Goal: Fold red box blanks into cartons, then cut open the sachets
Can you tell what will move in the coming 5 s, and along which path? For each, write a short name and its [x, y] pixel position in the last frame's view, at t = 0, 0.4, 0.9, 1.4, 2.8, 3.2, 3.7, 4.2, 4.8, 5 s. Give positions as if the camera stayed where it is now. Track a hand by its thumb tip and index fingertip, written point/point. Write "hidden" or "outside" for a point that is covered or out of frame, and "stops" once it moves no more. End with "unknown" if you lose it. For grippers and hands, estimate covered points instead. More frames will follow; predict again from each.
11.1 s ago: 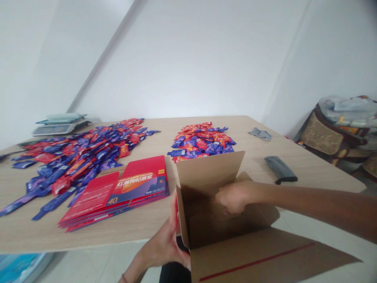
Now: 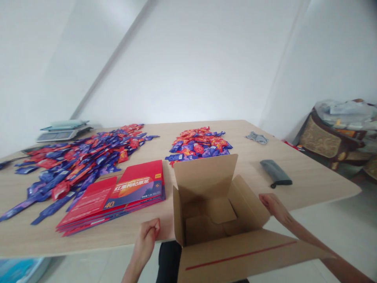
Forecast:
open red cardboard carton: [215, 219] [215, 219] [216, 217] [209, 204] [168, 136] [203, 191] [206, 192] stops
left hand: [159, 228]/[153, 237] [158, 230]/[153, 235] [186, 264]/[181, 222] [179, 220]/[180, 218] [149, 153]/[148, 145] [181, 212]/[179, 204] [163, 220]/[171, 211] [167, 220]/[173, 210] stops
right hand: [260, 194]/[268, 203] [260, 194]/[267, 202] [268, 244]/[246, 210] [248, 206]/[248, 218] [181, 152]/[183, 144] [222, 211]/[222, 202] [247, 194]/[239, 183] [240, 195]/[237, 187] stops

